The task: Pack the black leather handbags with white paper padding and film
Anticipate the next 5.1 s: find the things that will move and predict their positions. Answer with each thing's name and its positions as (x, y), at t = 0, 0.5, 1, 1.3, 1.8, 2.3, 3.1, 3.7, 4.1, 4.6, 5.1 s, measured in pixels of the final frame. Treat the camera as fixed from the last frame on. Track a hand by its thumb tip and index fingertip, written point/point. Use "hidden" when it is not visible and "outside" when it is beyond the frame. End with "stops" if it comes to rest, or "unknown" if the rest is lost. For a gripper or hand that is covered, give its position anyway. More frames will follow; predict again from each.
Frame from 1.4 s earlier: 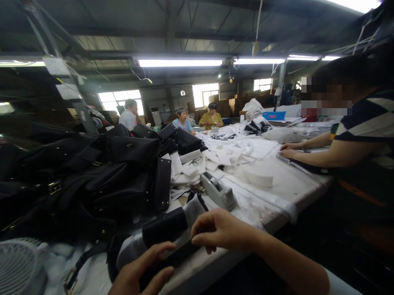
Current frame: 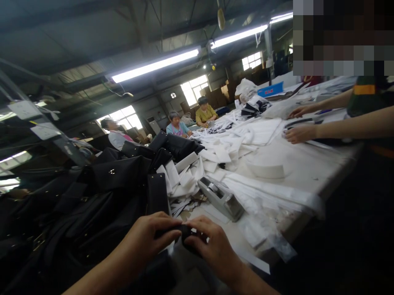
black leather handbag with strap and white padding: (182, 266) (183, 274) (185, 276) (184, 273) (184, 276) (185, 279) (187, 281) (186, 276) (186, 275) (191, 276) (190, 274)
left hand: (181, 232)/(186, 225) (182, 236)/(184, 231) (185, 236)/(185, 235) (190, 229)/(191, 234) (188, 234)/(184, 229) (187, 235)/(181, 235) (189, 247)/(190, 238) (189, 247)/(189, 238) (188, 246)/(189, 238) (188, 247)/(188, 236) (185, 246)/(187, 235)
right hand: (185, 240)/(181, 227) (185, 243)/(183, 228) (186, 242)/(184, 230) (187, 244)/(188, 228) (186, 246)/(189, 228) (186, 246)/(185, 230) (197, 242)/(196, 236) (227, 242)/(225, 242) (236, 244)/(230, 244) (198, 243)/(193, 236) (197, 239)/(195, 239)

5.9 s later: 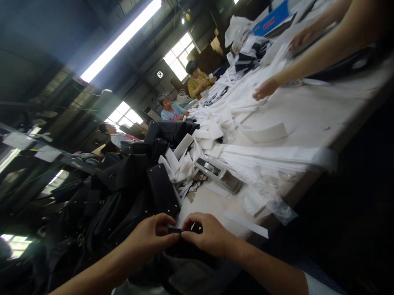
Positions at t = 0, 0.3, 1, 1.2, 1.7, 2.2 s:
black leather handbag with strap and white padding: (179, 264) (181, 268) (182, 271) (178, 270) (173, 276) (169, 289)
left hand: (180, 233)/(174, 226) (176, 241)/(175, 230) (177, 247)/(176, 228) (176, 248)/(178, 228) (171, 253)/(173, 233) (168, 262)/(173, 238)
right hand: (183, 234)/(182, 232) (183, 239)/(182, 237) (185, 244)/(185, 239) (184, 245)/(182, 240) (179, 248)/(181, 243) (175, 255)/(181, 250)

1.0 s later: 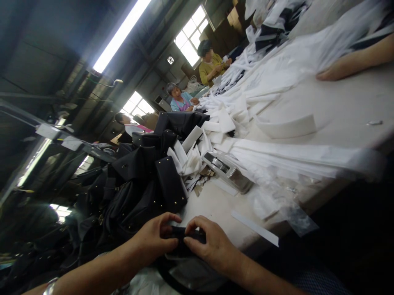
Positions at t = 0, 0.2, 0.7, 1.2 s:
black leather handbag with strap and white padding: (183, 266) (180, 264) (175, 268) (171, 279)
left hand: (179, 244)/(180, 223) (179, 244)/(181, 223) (174, 247)/(177, 227) (171, 255)/(177, 232)
right hand: (188, 241)/(187, 236) (187, 242)/(185, 236) (182, 243)/(184, 239) (178, 249)/(184, 244)

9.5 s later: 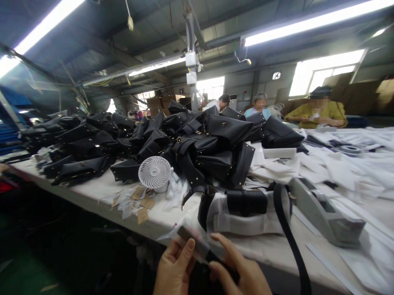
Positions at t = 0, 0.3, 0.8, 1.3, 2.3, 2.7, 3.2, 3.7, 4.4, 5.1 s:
translucent white strap sleeve: (192, 238) (156, 186) (120, 146) (115, 150) (166, 170) (205, 164) (229, 164) (230, 169) (235, 173) (235, 176)
left hand: (195, 240)/(194, 233) (172, 190)/(168, 185) (153, 148)/(150, 144) unknown
right hand: (212, 264)/(205, 236) (216, 240)/(204, 220) (186, 157)/(175, 132) (192, 159)/(179, 142) (230, 142)/(217, 136) (253, 139)/(242, 138) (269, 158)/(258, 159) (280, 169)/(269, 165) (285, 173)/(272, 170) (270, 176)/(262, 156)

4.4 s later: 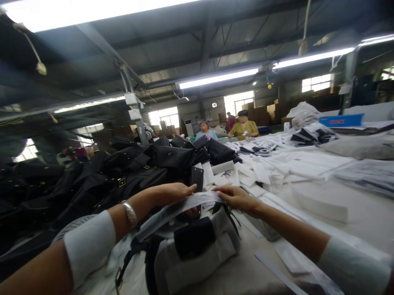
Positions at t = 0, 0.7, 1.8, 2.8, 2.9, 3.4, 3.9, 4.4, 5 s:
black leather handbag with strap and white padding: (192, 246) (187, 255) (173, 245) (154, 249) (143, 250) (121, 256) (154, 250) (154, 248) (152, 248)
translucent white strap sleeve: (175, 210) (173, 215) (182, 206) hidden hidden hidden hidden hidden (192, 183)
left hand: (203, 186)/(198, 206) (202, 189)/(199, 197) (127, 226)/(133, 226) (68, 250)/(74, 254) (72, 245)/(81, 246) (116, 285)/(117, 264) (93, 264)/(106, 249) (115, 239)/(120, 224) (143, 219)/(143, 215)
right hand: (216, 194)/(211, 191) (202, 204)/(190, 187) (199, 211)/(187, 198) (132, 215)/(138, 218) (105, 223)/(114, 225) (106, 211)/(120, 218) (136, 221)/(151, 230) (147, 218)/(159, 227) (113, 215)/(106, 217)

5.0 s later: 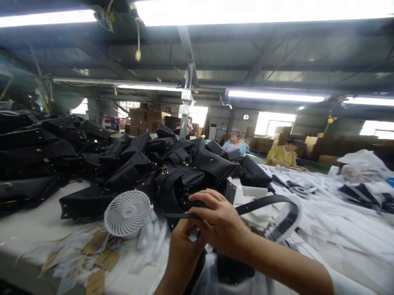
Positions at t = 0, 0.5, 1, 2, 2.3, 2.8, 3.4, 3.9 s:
black leather handbag with strap and white padding: (234, 270) (235, 267) (239, 266) (234, 267) (233, 267) (231, 269) (238, 267) (245, 270)
translucent white strap sleeve: (289, 225) (269, 225) (251, 224) (243, 232) (243, 232) (237, 233) hidden hidden
left hand: (209, 228)/(206, 223) (218, 226)/(213, 214) (220, 222)/(217, 213) (223, 225)/(222, 223) (221, 222)/(220, 223) (220, 222)/(216, 225) (207, 221)/(205, 216) (201, 228)/(197, 212)
right hand: (197, 217)/(188, 215) (232, 190)/(226, 188) (240, 184)/(232, 188) (242, 197)/(240, 199) (241, 198)/(235, 199) (224, 211)/(217, 206) (212, 205)/(201, 202) (228, 221)/(221, 221)

